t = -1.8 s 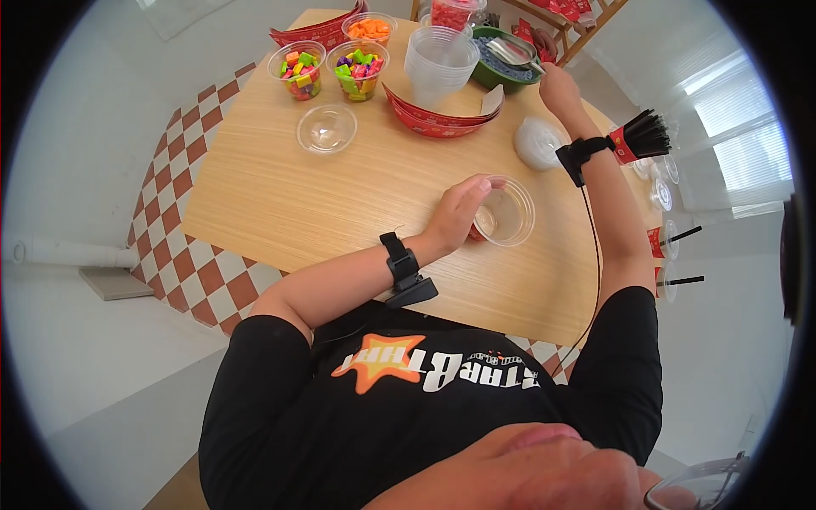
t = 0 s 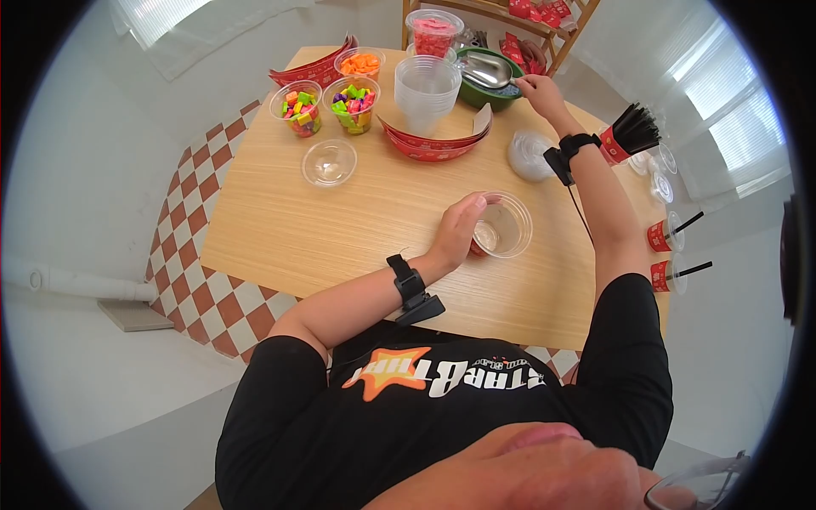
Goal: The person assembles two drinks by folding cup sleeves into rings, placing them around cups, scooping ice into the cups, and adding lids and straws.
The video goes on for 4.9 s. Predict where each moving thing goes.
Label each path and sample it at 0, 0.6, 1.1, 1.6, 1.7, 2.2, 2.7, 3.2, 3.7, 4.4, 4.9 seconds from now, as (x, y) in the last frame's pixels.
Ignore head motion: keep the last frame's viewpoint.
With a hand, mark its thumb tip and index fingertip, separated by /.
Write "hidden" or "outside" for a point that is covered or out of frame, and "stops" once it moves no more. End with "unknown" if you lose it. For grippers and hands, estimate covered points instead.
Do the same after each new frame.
metal ice scoop: (488, 70) (539, 143) (520, 83) (506, 81) stops
clear plastic lid: hidden hidden hidden hidden hidden (531, 157) (510, 225) (498, 227) (509, 228) stops
black straw: hidden hidden hidden hidden hidden hidden hidden hidden hidden (651, 131) (556, 215)
right hand: (515, 80)/(518, 84) (583, 145)/(576, 142) (554, 107)/(547, 102) (544, 123)/(547, 117) (548, 151)/(553, 138) (557, 173)/(559, 165) (537, 208)/(528, 196) (499, 252)/(512, 198) (545, 202)/(556, 161) (651, 130)/(659, 126) (592, 208)/(610, 197)

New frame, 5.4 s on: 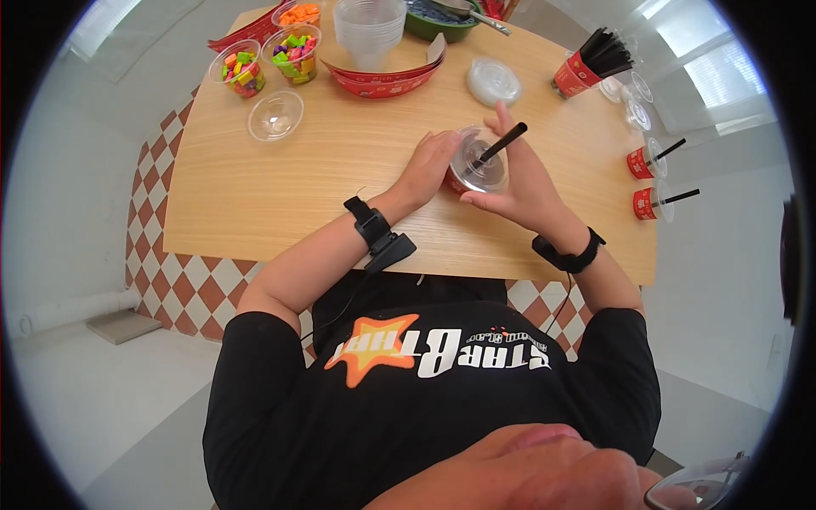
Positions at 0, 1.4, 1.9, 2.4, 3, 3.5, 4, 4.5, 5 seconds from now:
clear plastic cup: (474, 167) (625, 144) stops
red paper cup sleeve: (455, 182) (615, 146) stops
clear plastic lid: (481, 158) (637, 140) stops
black straw: (500, 145) (649, 134) stops
clear plastic cup: hidden hidden (360, 15) (441, 104) (471, 157) stops
red paper cup sleeve: hidden hidden hidden hidden hidden (377, 78) (442, 133) (508, 210) (515, 228)
left hand: (452, 134)/(474, 136) (451, 131)/(463, 141) (452, 131)/(462, 145) (370, 106)/(402, 106) (400, 102)/(447, 128) (407, 104)/(450, 131) (403, 120)/(387, 78) (465, 238)/(447, 127) (488, 262)/(516, 225)
right hand: (468, 199)/(503, 104) (473, 90)/(472, 74) (374, 29)/(369, 19) (483, 124)/(475, 114) (451, 95)/(447, 76) (416, 85)/(415, 78) (471, 149)/(471, 132) (573, 206)/(579, 136) (506, 280)/(573, 164)

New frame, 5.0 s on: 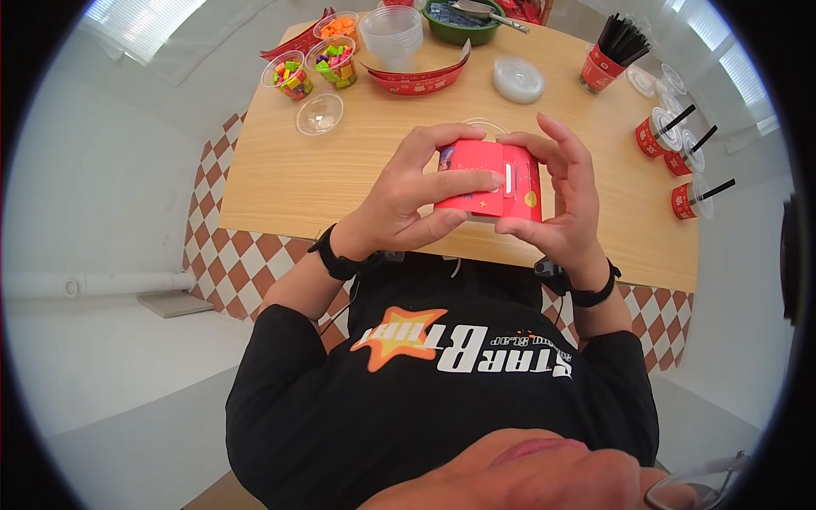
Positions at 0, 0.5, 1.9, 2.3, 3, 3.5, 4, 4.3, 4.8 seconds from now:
clear plastic cup: (483, 127) (483, 127) (483, 127) (483, 127) (483, 127) (483, 127) (483, 127) (483, 127) (500, 102)
red paper cup sleeve: (490, 180) (487, 183) (491, 184) (487, 184) (490, 176) (483, 176) (475, 176) (415, 120) (474, 145)
left hand: (467, 213)/(493, 179) (470, 215)/(487, 180) (473, 199)/(504, 172) (463, 199)/(501, 178) (467, 180)/(505, 155) (465, 157)/(471, 149) (459, 147)/(465, 141) (400, 98)/(412, 95) (465, 115)/(480, 113)
right hand: (487, 233)/(538, 116) (483, 235)/(526, 126) (497, 201)/(538, 193) (491, 199)/(527, 190) (497, 191)/(514, 172) (494, 169)/(497, 147) (479, 152)/(489, 137) (483, 177)/(490, 155) (510, 135)/(537, 129)

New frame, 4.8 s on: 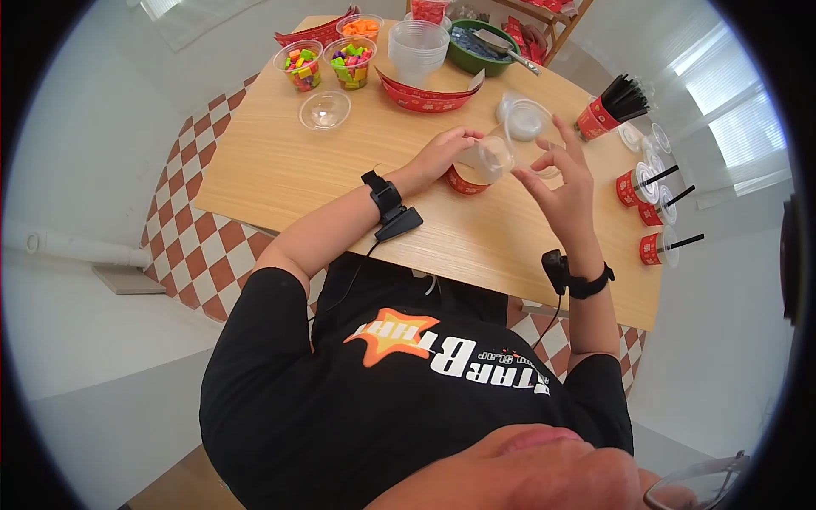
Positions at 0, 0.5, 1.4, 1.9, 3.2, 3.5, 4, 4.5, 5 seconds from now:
metal ice scoop: (501, 45) (501, 45) (501, 45) (493, 38) (513, 64) (523, 109) (510, 49) (494, 43) (494, 43)
clear plastic cup: (514, 138) (475, 154) (476, 158) stops
red paper cup sleeve: (472, 171) (461, 175) (459, 183) stops
clear ice cube: hidden hidden hidden hidden (480, 55) (438, 119) (438, 119) (455, 128) (475, 140)
left hand: (470, 142)/(483, 142) (447, 114)/(487, 134) (459, 132)/(482, 138) (461, 133)/(482, 140) (459, 131)/(482, 140) (458, 130)/(479, 141) (455, 126)/(474, 137) (384, 140)/(390, 126) (471, 147)/(484, 129)
right hand: (517, 170)/(543, 169) (477, 187)/(492, 176) (527, 90)/(534, 70) (514, 56)/(513, 47) (554, 90)/(549, 68) (576, 130)/(567, 107) (542, 71)/(536, 59) (524, 64)/(524, 55) (570, 126)/(570, 115)

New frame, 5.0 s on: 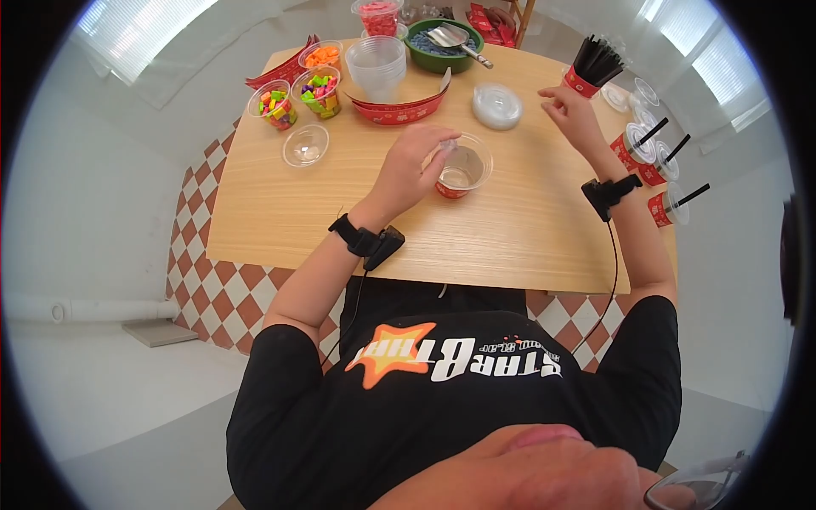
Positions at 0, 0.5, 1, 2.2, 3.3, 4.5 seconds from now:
clear plastic cup: (462, 166) (458, 163) (459, 164) (449, 178) (449, 178) (460, 164)
clear plastic lid: hidden (493, 103) (494, 96) (466, 127) (454, 114) (426, 135)
left hand: (444, 154)/(453, 133) (466, 198)/(431, 121) (458, 192)/(428, 126) (475, 166)/(483, 95) (477, 146)/(448, 67) (446, 175)/(432, 98)
right hand: (545, 105)/(543, 93) (500, 122)/(501, 120) (511, 106)/(513, 101) (488, 116)/(478, 124) (483, 136)/(487, 131) (466, 200)/(478, 118)

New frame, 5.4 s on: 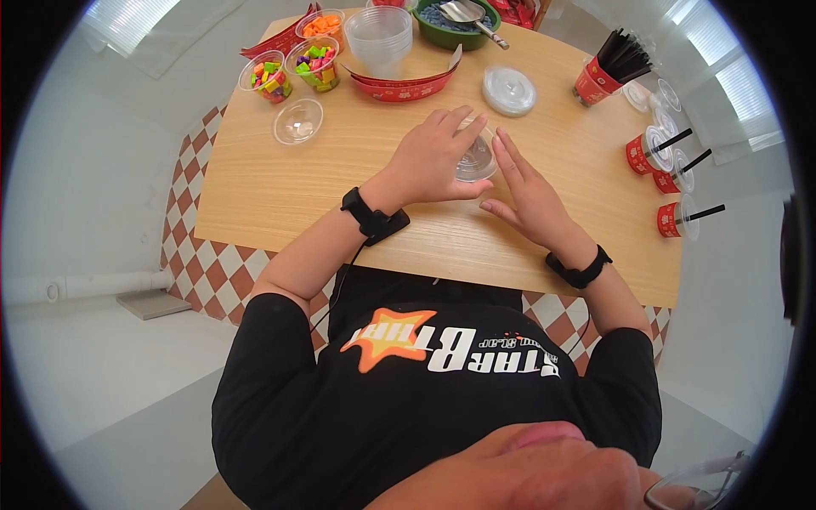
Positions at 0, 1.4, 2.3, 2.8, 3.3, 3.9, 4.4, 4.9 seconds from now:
clear plastic cup: (469, 158) (462, 161) (463, 165) (470, 172) (644, 195) (651, 207) (637, 209) (637, 209)
red paper cup sleeve: hidden (433, 166) (434, 171) (551, 181) (627, 195) (637, 209) (625, 206) (625, 206)
clear plastic lid: (472, 149) (467, 156) (468, 160) (475, 167) (656, 195) (662, 207) (648, 207) (648, 207)
black straw: hidden (529, 111) (469, 154) (490, 166) (674, 194) (682, 204) (669, 204) (669, 204)
left hand: (483, 183)/(484, 119) (467, 197)/(453, 102) (470, 203)/(469, 120) (472, 215)/(474, 121) (479, 192)/(481, 126) (466, 156)/(466, 146) (439, 124)/(439, 136) (428, 114)/(430, 129)
right hand: (484, 202)/(495, 139) (600, 86)/(610, 66) (505, 139)/(521, 122) (475, 207)/(498, 135) (630, 205)/(663, 190) (652, 205)/(682, 199) (444, 105)/(442, 86) (381, 43)/(380, 32)

